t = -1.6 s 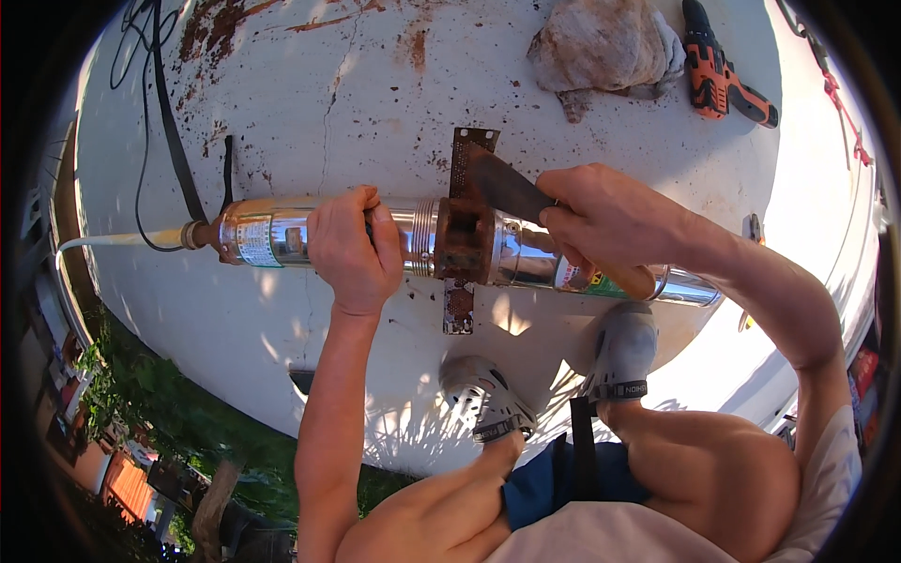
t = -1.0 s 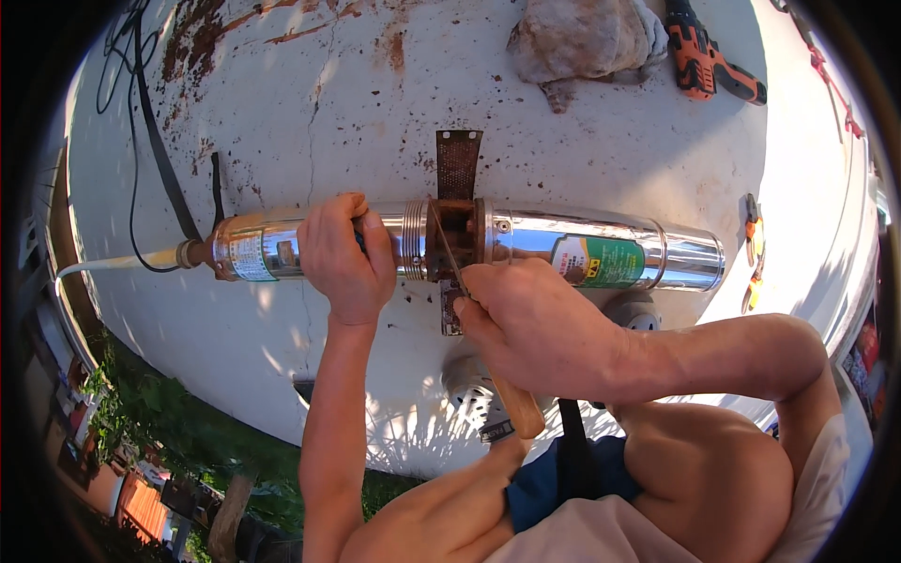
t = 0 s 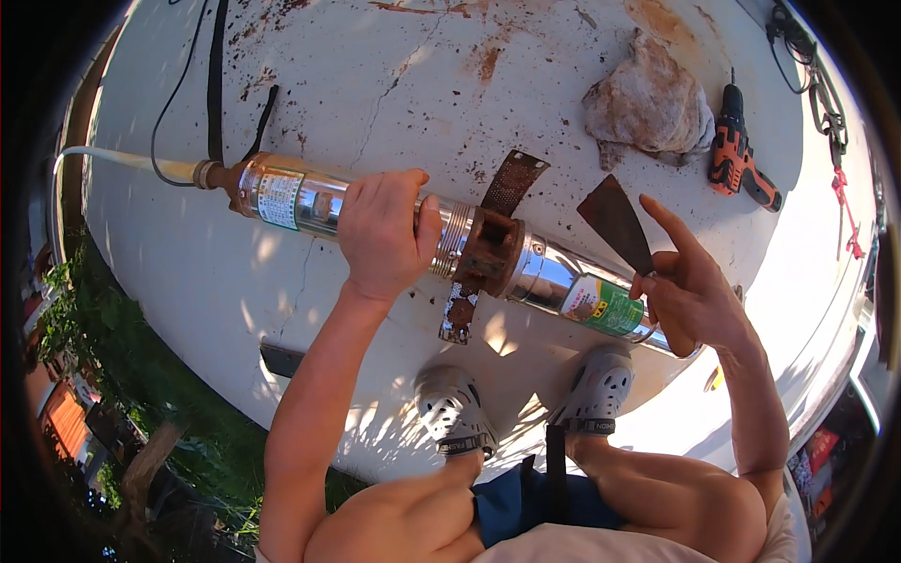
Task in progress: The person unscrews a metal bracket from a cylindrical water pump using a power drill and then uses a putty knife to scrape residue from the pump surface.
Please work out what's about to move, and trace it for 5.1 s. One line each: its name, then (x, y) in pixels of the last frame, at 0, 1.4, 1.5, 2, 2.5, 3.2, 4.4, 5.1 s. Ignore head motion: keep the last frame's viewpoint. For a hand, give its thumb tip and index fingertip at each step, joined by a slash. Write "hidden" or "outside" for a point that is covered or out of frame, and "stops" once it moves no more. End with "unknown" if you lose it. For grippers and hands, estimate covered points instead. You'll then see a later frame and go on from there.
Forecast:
cylindrical steel water pump: (486, 251) (466, 260) (467, 260) (463, 257) (509, 229) (516, 226) (484, 252) (479, 252)
putty knife with wooden handle: (648, 273) (583, 263) (578, 268) (593, 278) (626, 219) (644, 249) (609, 271) (602, 277)
rusty perforated metal bracket: (510, 187) (478, 191) (479, 190) (477, 188) (501, 280) (502, 274) (509, 187) (508, 189)
left hand: (428, 196)/(421, 176) (442, 195)/(434, 182) (442, 195)/(436, 182) (443, 195)/(435, 181) (470, 143)/(466, 127) (472, 150)/(473, 142) (434, 275)/(479, 224) (428, 280)/(470, 240)
right hand: (650, 282)/(641, 215) (562, 261)/(565, 260) (556, 267)/(559, 267) (581, 275)/(579, 267) (617, 227)/(613, 222) (625, 283)/(637, 252) (588, 315)/(597, 263) (588, 313)/(596, 265)

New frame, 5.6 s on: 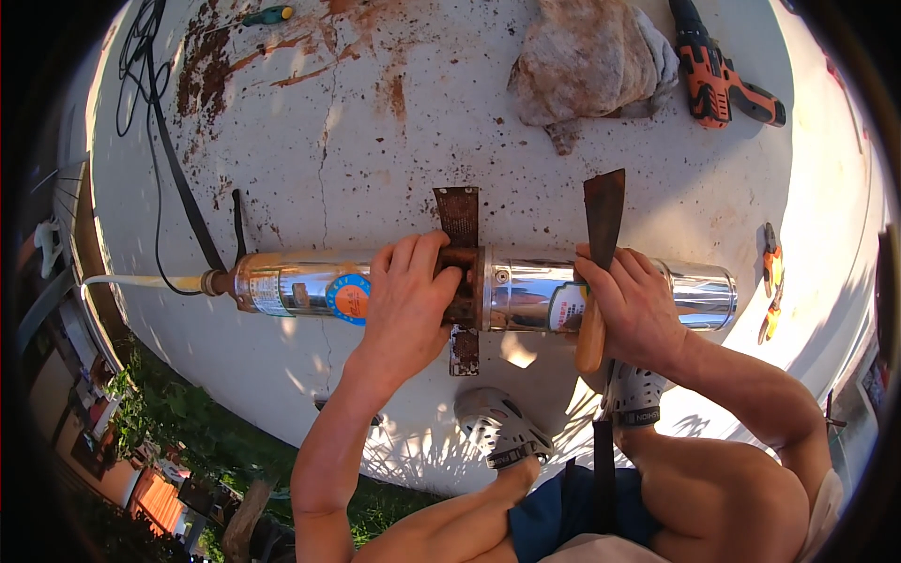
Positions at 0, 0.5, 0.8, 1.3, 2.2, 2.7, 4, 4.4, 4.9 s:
putty knife with wooden handle: (598, 272) (599, 272) (601, 272) (605, 275) (579, 271) (593, 271) (577, 269) (577, 270) (582, 275)
left hand: (441, 322)/(452, 280) (445, 318)/(458, 279) (445, 319)/(459, 283) (436, 308)/(409, 244) (315, 252)/(297, 214) (342, 254)/(316, 220) (320, 249)/(297, 214) stops
right hand: (596, 310)/(585, 262) (595, 312)/(585, 263) (595, 311)/(585, 263) (598, 315)/(587, 266) (580, 310)/(580, 273) (587, 321)/(579, 264) (573, 321)/(577, 271) (573, 320)/(576, 270) (581, 320)/(575, 268)

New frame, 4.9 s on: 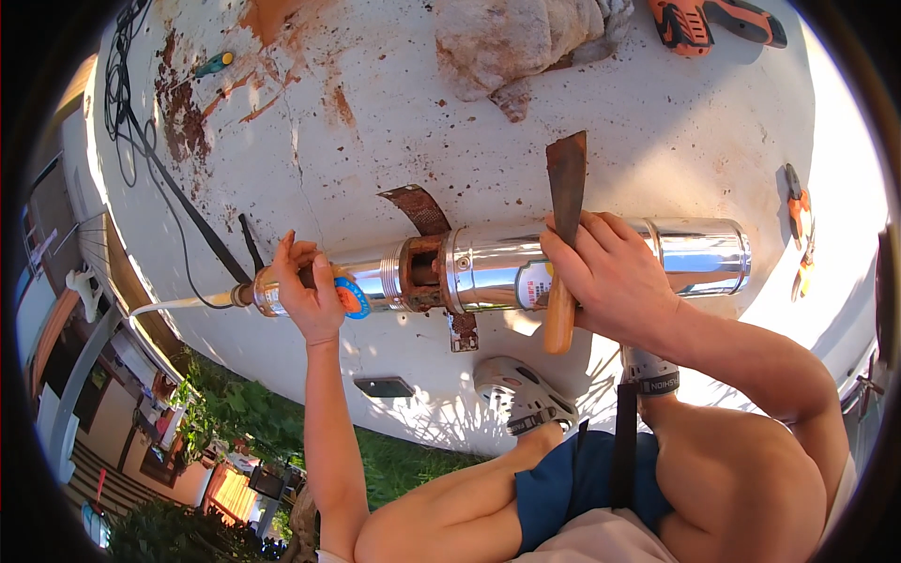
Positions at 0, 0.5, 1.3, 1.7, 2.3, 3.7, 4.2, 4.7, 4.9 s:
cylindrical steel water pump: (427, 272) (431, 274) (439, 273) (432, 271) (442, 282) (444, 287) stops
putty knife with wooden handle: (565, 243) (593, 243) (604, 227) (594, 223) (601, 259) (602, 259) (581, 278) (576, 290) (577, 291)
rusty perforated metal bracket: (421, 211) (422, 210) (424, 203) (423, 193) (435, 221) (446, 215) (451, 332) (435, 228) (433, 216)
left hand: (316, 257)/(290, 232) (332, 255)/(300, 232) (334, 246)/(299, 227) (332, 234)/(300, 213) (343, 273)/(316, 252) (343, 270)/(327, 254) (367, 291)/(371, 277) (409, 278)/(420, 245) (408, 275)/(421, 237)
right hand: (572, 290)/(552, 239) (585, 290)/(564, 233) (591, 293)/(573, 221) (580, 296)/(564, 212) (575, 306)/(572, 251) (590, 298)/(566, 247) (580, 305)/(554, 271) (578, 314)/(552, 282) (578, 316)/(551, 284)

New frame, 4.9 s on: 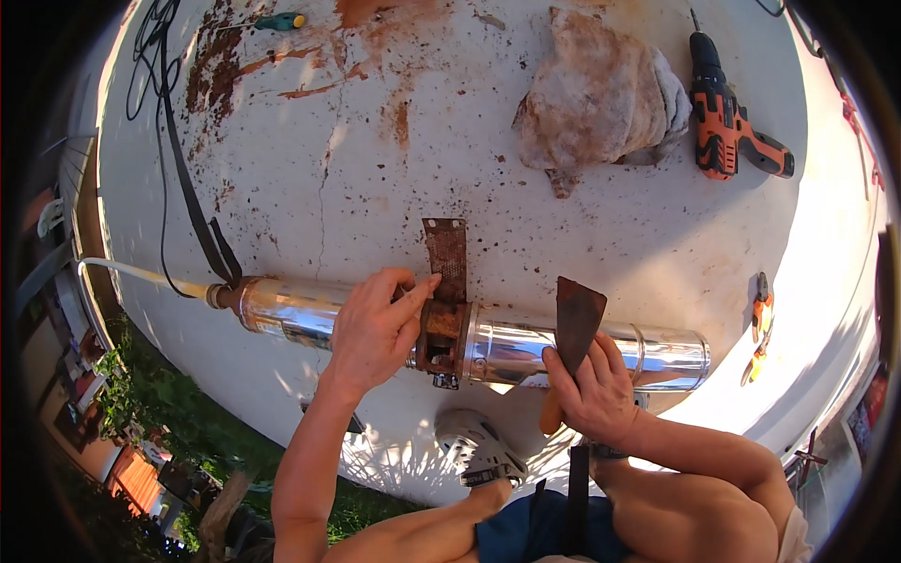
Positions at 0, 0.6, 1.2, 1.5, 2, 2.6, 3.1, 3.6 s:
putty knife with wooden handle: (567, 359) (512, 335) (517, 317) (525, 326) (506, 309) (503, 289) (557, 280) (586, 261)
rusty perforated metal bracket: (448, 262) (453, 257) (453, 257) (454, 258) (454, 243) (456, 237) (452, 256) (443, 282)
left hand: (409, 314)/(434, 279) (407, 307)/(430, 273) (418, 285)/(424, 262) (437, 249)/(431, 239) (434, 239)/(433, 237) (438, 238)/(436, 231) (432, 252)/(427, 244) (434, 348)/(441, 309)
right hand: (563, 381)/(547, 350) (513, 359)/(496, 338) (524, 349)/(514, 330) (521, 359)/(522, 338) (508, 330)/(498, 324) (496, 305)/(496, 297) (555, 292)/(544, 282) (591, 287)/(563, 263)

